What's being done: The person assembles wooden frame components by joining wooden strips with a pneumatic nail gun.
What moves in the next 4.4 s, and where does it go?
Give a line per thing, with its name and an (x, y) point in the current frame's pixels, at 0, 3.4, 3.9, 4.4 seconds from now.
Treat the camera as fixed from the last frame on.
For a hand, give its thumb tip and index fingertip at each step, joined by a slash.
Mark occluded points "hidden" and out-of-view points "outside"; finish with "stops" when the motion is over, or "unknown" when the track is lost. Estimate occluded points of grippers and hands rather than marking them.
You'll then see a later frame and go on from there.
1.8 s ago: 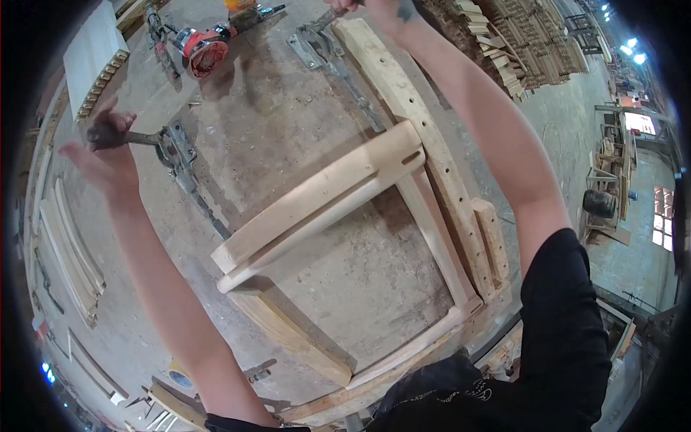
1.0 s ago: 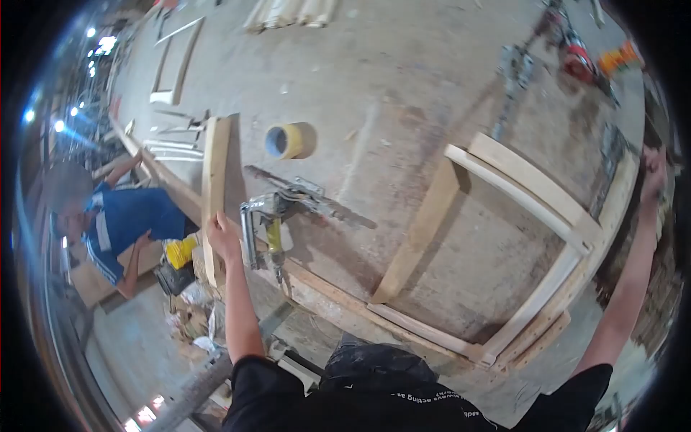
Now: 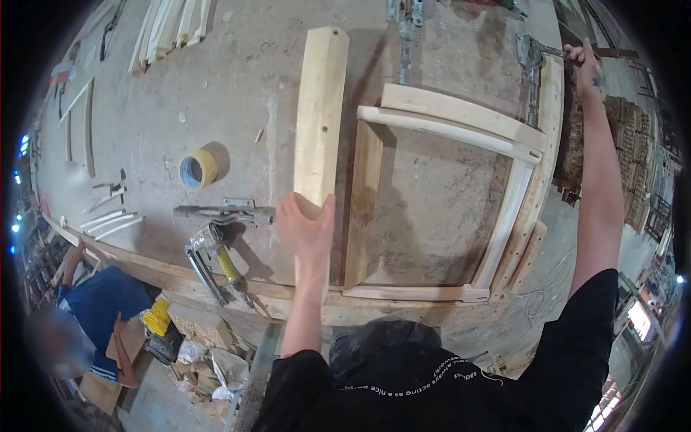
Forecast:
thick curved wooden beam: (320, 135) (356, 151) stops
metal toggle clamp: (529, 53) hidden (564, 72) (557, 70)
metal toggle clamp: (238, 213) hidden (305, 206) (343, 203)

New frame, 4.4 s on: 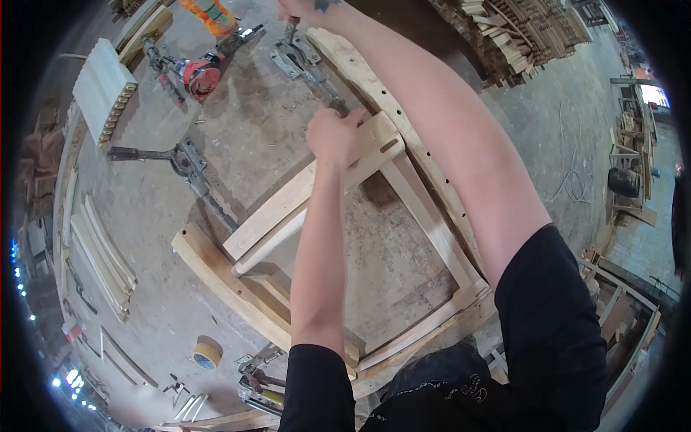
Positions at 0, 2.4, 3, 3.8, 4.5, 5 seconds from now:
metal toggle clamp: (188, 164) (188, 164) (185, 172) (196, 184) stops
metal toggle clamp: (259, 359) (259, 359) (259, 359) (259, 359) (252, 383) (251, 381)
left hand: (359, 112)/(343, 123) (360, 119)/(332, 113) (106, 120)/(124, 137) (170, 280)/(166, 269) (234, 392)/(252, 388) (202, 412)/(220, 417)
right hand: outside/(280, 10) (303, 49)/(306, 67) (259, 230)/(258, 210) (261, 225)/(261, 210) (290, 328)/(279, 299) (317, 338)/(309, 322)

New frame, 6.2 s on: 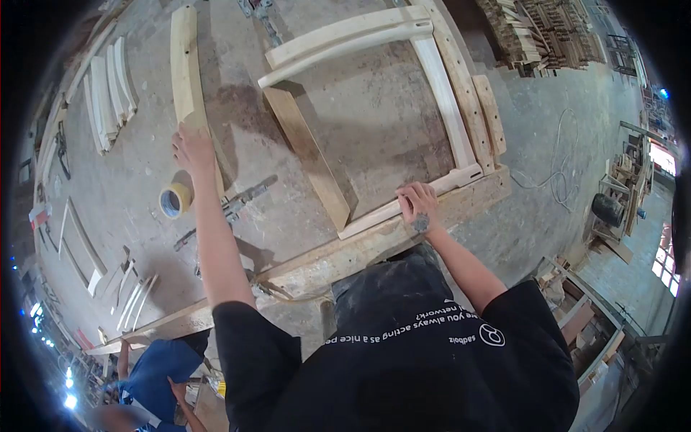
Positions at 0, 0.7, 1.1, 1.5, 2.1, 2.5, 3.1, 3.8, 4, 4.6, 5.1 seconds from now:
yellow pneumatic nail gun: (218, 253) (218, 253) (218, 253) (218, 253) (218, 253) (218, 253) (215, 272) (224, 158) (384, 52) (416, 57) (403, 101)
left hand: (207, 127)/(182, 125) (286, 83)/(263, 90) (281, 83)/(269, 86) (278, 16)/(235, 14) (284, 41)/(261, 34) (244, 251)/(221, 250) (232, 257)/(205, 269) (241, 179)/(225, 180) (367, 80)/(352, 72) (401, 82)/(383, 70) (387, 128)/(371, 120)
right hand: (403, 198)/(402, 193) (363, 225)/(364, 219) (366, 226)/(370, 221) (371, 227)/(375, 223) (368, 224)/(372, 219) (402, 207)/(399, 193) (450, 222)/(461, 195) (475, 173)/(469, 161) (473, 115)/(468, 102) (431, 74)/(435, 63) (449, 128)/(453, 102)

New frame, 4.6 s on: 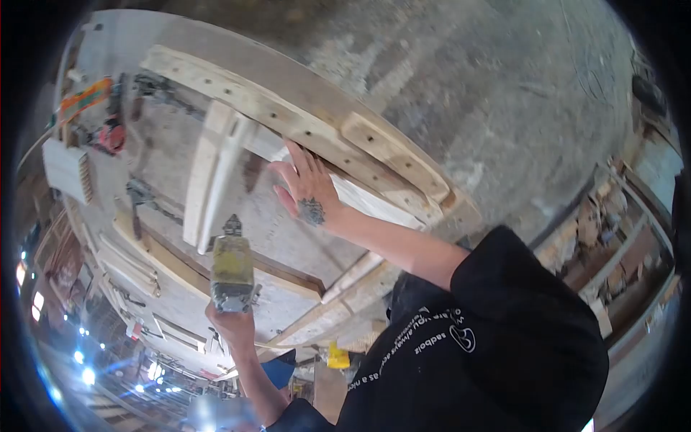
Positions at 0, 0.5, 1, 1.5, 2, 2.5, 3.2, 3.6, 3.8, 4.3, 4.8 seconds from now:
yellow pneumatic nail gun: (232, 275) (271, 259) (265, 245) (271, 249) (271, 246) (269, 246) (259, 273) (257, 283) stops
left hand: (245, 290)/(230, 288) (280, 280)/(268, 275) (288, 271)/(271, 259) (291, 275)/(272, 262) (292, 275)/(270, 260) (291, 275)/(269, 259) (283, 269)/(276, 264) (279, 273)/(277, 268) (278, 269)/(275, 266) (278, 265)/(274, 261) (283, 269)/(279, 268)
right hand: (284, 190)/(280, 170) (344, 225)/(322, 214) (333, 217)/(316, 212) (332, 216)/(318, 213) (333, 216)/(319, 214) (332, 218)/(320, 216) (282, 206)/(253, 183) (267, 184)/(236, 160) (264, 162)/(234, 144) (274, 142)/(246, 137) (285, 196)/(262, 197)

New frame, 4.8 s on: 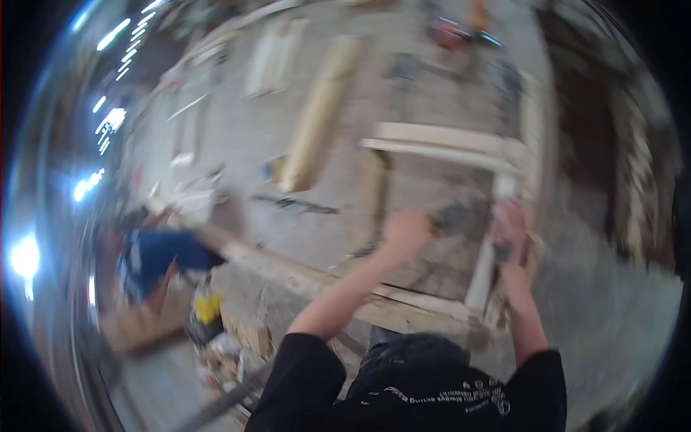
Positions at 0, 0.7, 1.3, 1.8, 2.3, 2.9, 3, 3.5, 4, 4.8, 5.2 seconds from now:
yellow pneumatic nail gun: (441, 221) (510, 205) (514, 202) (511, 202) (452, 274) (483, 298) (484, 299) (481, 297) (452, 295) (276, 246) (277, 250)
left hand: (426, 236)/(420, 232) (481, 204)/(501, 187) (487, 204)/(503, 186) (484, 202)/(499, 186) (447, 291)/(442, 284) (474, 308)/(473, 303) (475, 308)/(474, 305) (469, 306)/(468, 300) (446, 309)/(438, 296) (275, 255)/(272, 249) (275, 255)/(274, 248)
right hand: (501, 221)/(502, 206) (536, 213)/(522, 203) (536, 209)/(526, 201) (537, 210)/(524, 200) (469, 314)/(459, 316) (487, 314)/(474, 316) (488, 314)/(474, 316) (486, 313)/(472, 314) (466, 319)/(459, 319) (317, 199)/(320, 198) (229, 197)/(228, 191)

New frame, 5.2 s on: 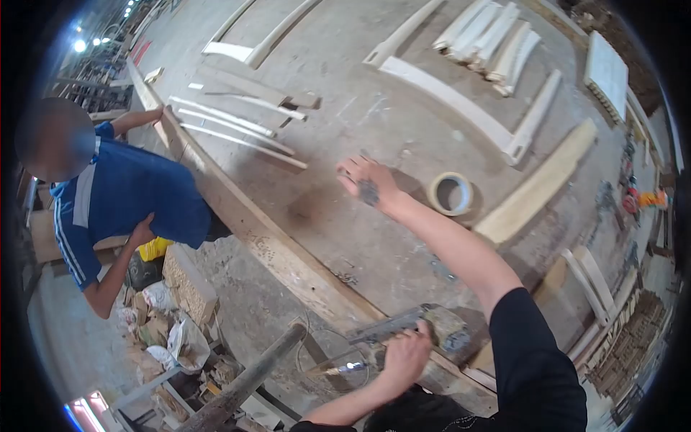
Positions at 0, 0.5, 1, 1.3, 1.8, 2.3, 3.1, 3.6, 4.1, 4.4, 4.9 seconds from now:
yellow pneumatic nail gun: (426, 333) (432, 327) (434, 327) (433, 326) (432, 318) (437, 319) (462, 341) (451, 355) (457, 358) stops
thin curved wooden strip: (244, 145) (308, 149) (517, 214) (538, 235) (512, 245) (541, 322) (519, 303) (516, 311) stops
left hand: (420, 339)/(416, 324) (417, 333)/(414, 325) (423, 337)/(416, 328) (430, 336)/(417, 324) (428, 332)/(417, 315) (435, 337)/(423, 319) (464, 345)/(447, 359) (450, 344)/(445, 367) (453, 346)/(443, 375) (452, 345)/(442, 377) (456, 349)/(447, 374)
right hand: (341, 181)/(343, 169) (408, 175)/(411, 167) (628, 247)/(628, 247) (530, 242)/(538, 221) (463, 263)/(461, 259) (486, 374)/(483, 357) (493, 345)/(492, 345) (498, 348)/(497, 350) stops

